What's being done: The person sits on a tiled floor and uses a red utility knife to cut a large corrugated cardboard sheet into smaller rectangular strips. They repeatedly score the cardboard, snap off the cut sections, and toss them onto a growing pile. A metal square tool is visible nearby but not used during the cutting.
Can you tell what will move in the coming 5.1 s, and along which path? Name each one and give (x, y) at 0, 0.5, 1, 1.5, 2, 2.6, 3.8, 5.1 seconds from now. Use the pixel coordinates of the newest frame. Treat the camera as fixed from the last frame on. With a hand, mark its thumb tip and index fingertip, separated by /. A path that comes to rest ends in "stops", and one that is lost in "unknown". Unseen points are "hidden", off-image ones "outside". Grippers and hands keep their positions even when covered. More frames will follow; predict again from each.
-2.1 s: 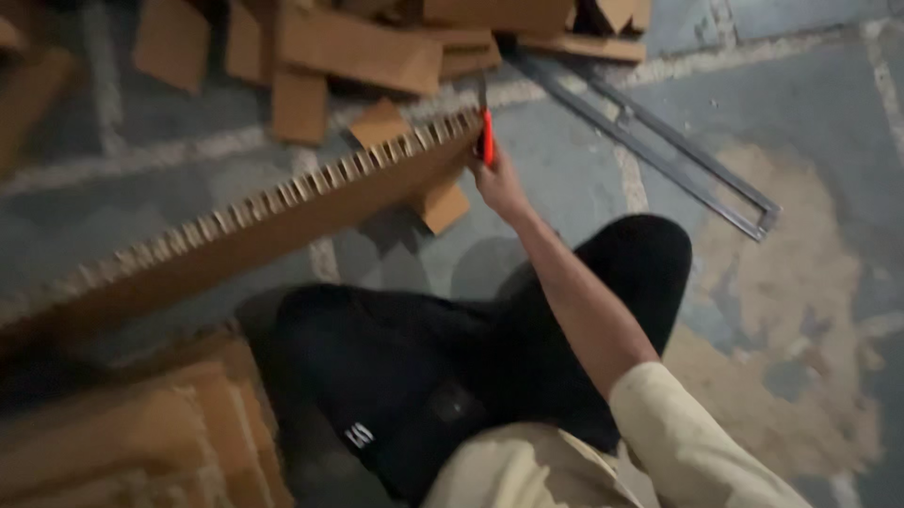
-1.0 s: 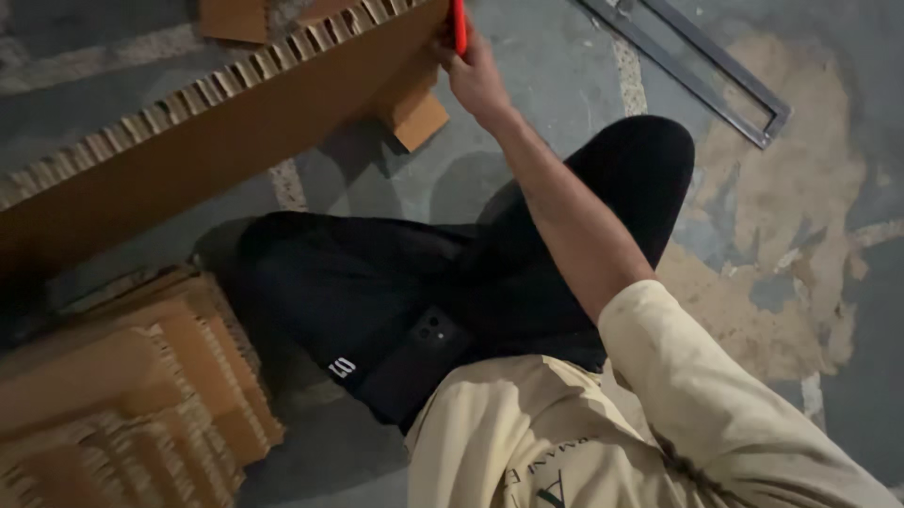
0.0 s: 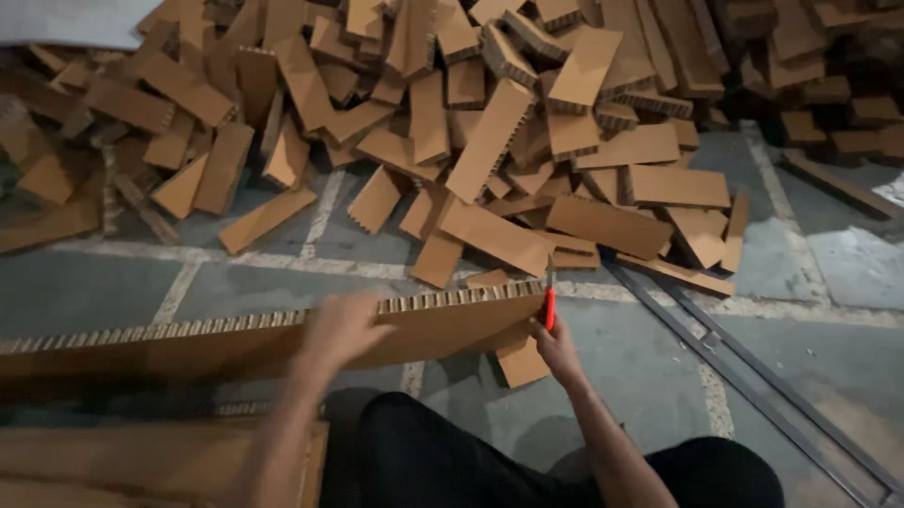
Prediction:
red utility knife: (549, 303) (581, 342) (527, 307) (523, 304) (523, 348) (561, 375) (564, 313) (518, 300)
large honeycomb cardboard sheet: (275, 346) (278, 344) (280, 345) (283, 348) (294, 349) (270, 346) (323, 345) (295, 349)
narrow cardboard offcut: hidden hidden hidden hidden hidden (536, 292) (536, 315) (688, 201)
left hand: (389, 332)/(382, 301) (478, 308)/(464, 288) (479, 298)/(468, 275) (480, 301)/(470, 278) (483, 302)/(471, 278) (483, 300)/(472, 275) (484, 302)/(470, 285) (470, 297)/(457, 272)
right hand: (532, 318)/(532, 310) (566, 363)/(584, 334) (530, 358)/(536, 319) (527, 353)/(528, 309) (527, 394)/(527, 348) (551, 402)/(561, 371) (559, 328)/(556, 321) (523, 347)/(524, 303)

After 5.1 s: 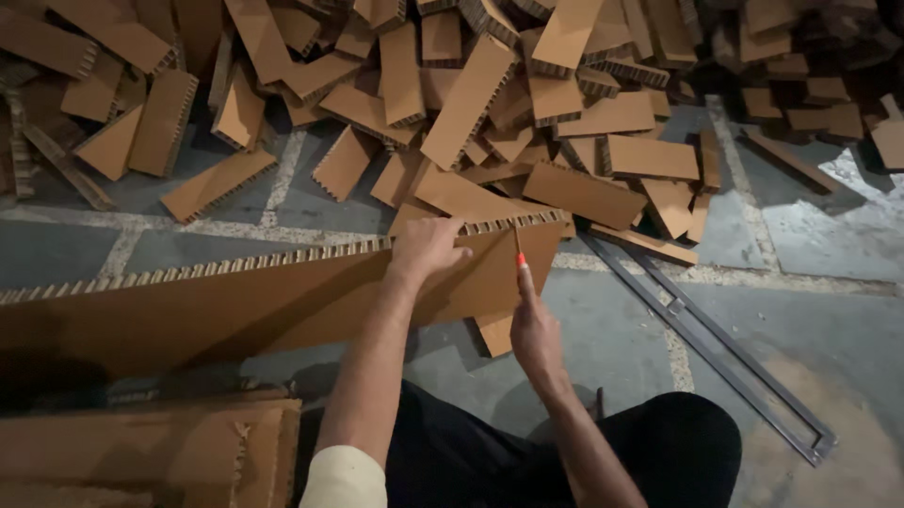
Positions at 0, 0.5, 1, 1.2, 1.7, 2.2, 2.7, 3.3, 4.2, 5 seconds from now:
red utility knife: (520, 258) (514, 255) (512, 331) (591, 268) (564, 273) (530, 264) (521, 248) (514, 325) (570, 305) (522, 255)
large honeycomb cardboard sheet: (282, 303) (279, 305) (271, 308) (254, 306) (275, 307) (283, 310) (281, 309) (273, 304) (257, 313) (275, 308)
rectangular cardboard strip: hidden hidden (541, 265) (589, 151) (658, 64) stops
rectangular cardboard strip: hidden hidden hidden hidden hidden hidden hidden (546, 266) (565, 258) (565, 258)
left hand: (469, 254)/(456, 227) (468, 257)/(456, 230) (478, 252)/(463, 224) (475, 254)/(463, 228) (476, 263)/(462, 240) (479, 259)/(465, 233) (476, 260)/(463, 235) (483, 260)/(470, 233) (452, 270)/(438, 249) (475, 252)/(470, 221)
right hand: (522, 305)/(527, 261) (513, 302)/(520, 259) (517, 358)/(514, 319) (578, 300)/(585, 266) (552, 319)/(572, 277) (531, 314)/(538, 269) (521, 298)/(528, 251) (519, 362)/(521, 318) (557, 338)/(581, 301) (524, 304)/(530, 258)

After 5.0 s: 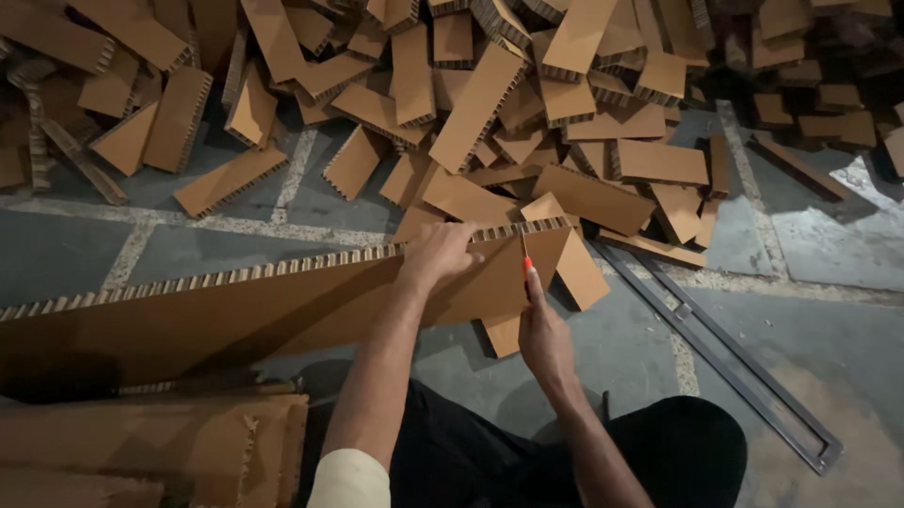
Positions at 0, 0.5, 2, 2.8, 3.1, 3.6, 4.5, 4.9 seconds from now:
red utility knife: (527, 262) (517, 257) (518, 268) (512, 257) (513, 267) (509, 338) (515, 279) (514, 273)
rectangular cardboard strip: hidden hidden hidden hidden hidden (527, 267) (581, 22) (581, 22)
right hand: (528, 311)/(535, 266) (519, 310)/(526, 261) (519, 316)/(530, 269) (516, 308)/(521, 258) (517, 322)/(519, 274) (518, 356)/(514, 320) (518, 327)/(525, 278) (518, 325)/(522, 274)

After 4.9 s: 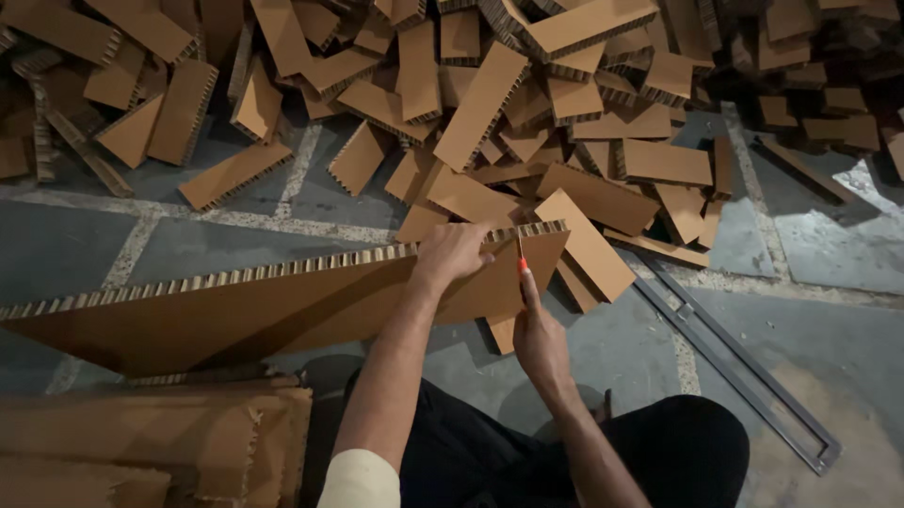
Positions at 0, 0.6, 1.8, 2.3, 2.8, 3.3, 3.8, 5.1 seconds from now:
red utility knife: (523, 264) (510, 297) (552, 371) stops
large honeycomb cardboard sheet: (290, 308) (289, 310) (283, 315) (296, 296) (317, 288) (309, 282) (297, 291) (352, 304)
rectangular cardboard strip: (576, 285) (576, 285) (576, 285) (542, 250) (582, 134) (561, 129) (497, 197) hidden
rectangular cardboard strip: (588, 246) (588, 246) (594, 235) (552, 246) (582, 166) (571, 170) (492, 210) hidden
dark brown cardboard strip: (599, 200) (599, 200) (599, 200) (599, 200) (603, 189) (583, 183) (494, 219) hidden
left hand: (491, 259)/(486, 230) (493, 262)/(486, 234) (477, 269)/(458, 243) (480, 275)/(456, 259) (484, 276)/(462, 263) (486, 278)/(465, 264) (494, 280)/(473, 264) (488, 303)/(474, 283)
right hand: (526, 315)/(530, 265) (511, 339)/(516, 296) (567, 290)/(580, 271) (547, 271)/(559, 258) (594, 206)/(606, 170) (569, 222)/(589, 178) (501, 244)/(504, 197) (604, 108)/(654, 55)

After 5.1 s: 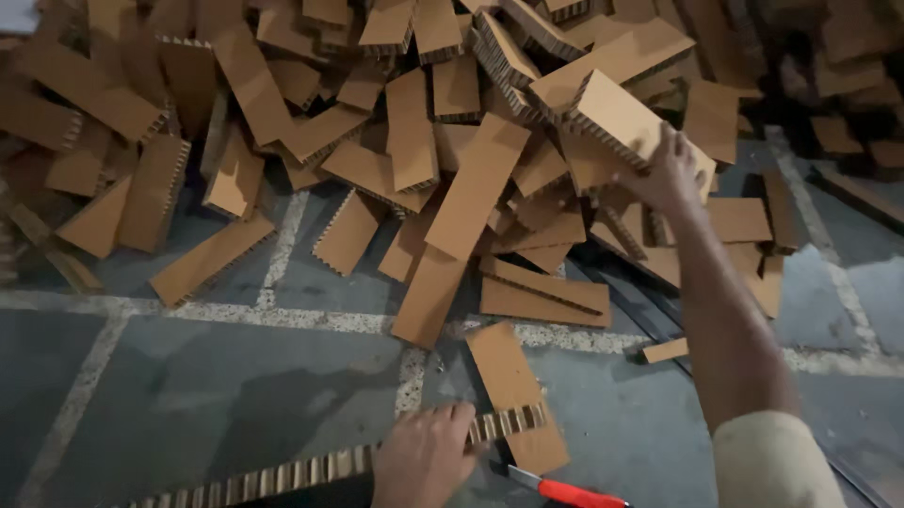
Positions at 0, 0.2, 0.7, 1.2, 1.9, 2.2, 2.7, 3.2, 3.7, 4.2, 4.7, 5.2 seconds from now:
large honeycomb cardboard sheet: (311, 476) (313, 471) (302, 483) (278, 482) (262, 488) (259, 491) (370, 448) (461, 426) (459, 433) (468, 440) (465, 438) (460, 428)
rectangular cardboard strip: (636, 130) (638, 123) (500, 141) (453, 216) (397, 345) hidden hidden hidden hidden hidden hidden hidden
long cardboard strip: (477, 186) (477, 186) (465, 215) (444, 251) (401, 328) hidden hidden hidden hidden hidden hidden hidden
small cardboard strip: (428, 299) (428, 299) (428, 299) (428, 299) (403, 314) hidden hidden hidden hidden hidden hidden hidden
rectangular cardboard block: (732, 220) (732, 220) (732, 220) (732, 220) (732, 220) (732, 220) (732, 220) (732, 220) (732, 220) (730, 212) (712, 281) (739, 287)
thin cardboard offcut: (544, 288) (544, 288) (544, 288) (544, 288) (544, 288) (544, 288) (519, 273) (623, 312) (862, 398) (887, 401) stops
left hand: (477, 454)/(460, 428) (480, 467)/(462, 432) (480, 461)/(470, 440) (483, 442)/(475, 435) (480, 453)/(471, 430) (472, 452)/(462, 433) (470, 456)/(456, 426) (459, 449)/(446, 417) (455, 449)/(433, 432) (442, 432)/(425, 440) (440, 431)/(424, 441) (429, 432)/(421, 428)
right hand: (607, 185)/(663, 123) (619, 166)/(658, 124) (512, 181)/(531, 164) (461, 227)/(478, 220) (419, 333)/(389, 287) (425, 130)/(420, 88) (542, 311)/(539, 287) (628, 333)/(631, 308) (814, 374)/(855, 353) (692, 250)/(700, 201) (702, 303)/(714, 278) (727, 312)/(754, 273)

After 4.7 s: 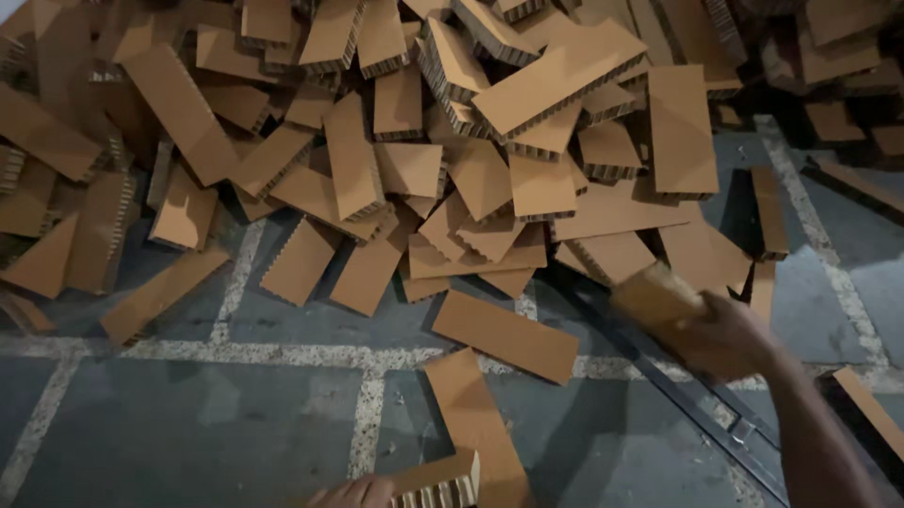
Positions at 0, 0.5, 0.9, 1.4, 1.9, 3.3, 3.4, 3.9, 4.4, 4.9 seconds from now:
large honeycomb cardboard sheet: (417, 487) (415, 473) (415, 469) (416, 473) (378, 495) outside outside outside outside outside
rectangular cardboard block: (678, 317) (709, 320) (711, 357) (736, 390) (629, 267) (546, 371) (568, 408) (427, 365) hidden hidden
tan cardboard piece: (703, 257) (703, 257) (733, 269) (737, 310) (637, 244) (561, 340) (583, 369) (476, 275) hidden hidden
long cardboard strip: (621, 210) (621, 210) (621, 210) (621, 210) (545, 248) (581, 299) (591, 317) (471, 242) hidden hidden
flat brown cardboard strip: (506, 337) (506, 337) (506, 337) (506, 337) (506, 337) (506, 337) (506, 337) (506, 337) (480, 339) (543, 331)
left hand: (390, 481)/(374, 492) (381, 480)/(373, 474) (413, 481)/(394, 461) (412, 488)/(395, 467) (410, 500)/(381, 487) (426, 503)/(406, 486) (432, 501)/(410, 484) outside/(407, 504) outside/(380, 507) outside/(381, 502)
right hand: (680, 325)/(696, 295) (709, 334)/(739, 289) (703, 343)/(746, 309) (745, 377)/(774, 349) (634, 269)/(637, 212) (570, 342)/(610, 287) (583, 355)/(627, 302) (592, 270)/(556, 214) (490, 364)/(505, 315) (595, 373)/(590, 312)

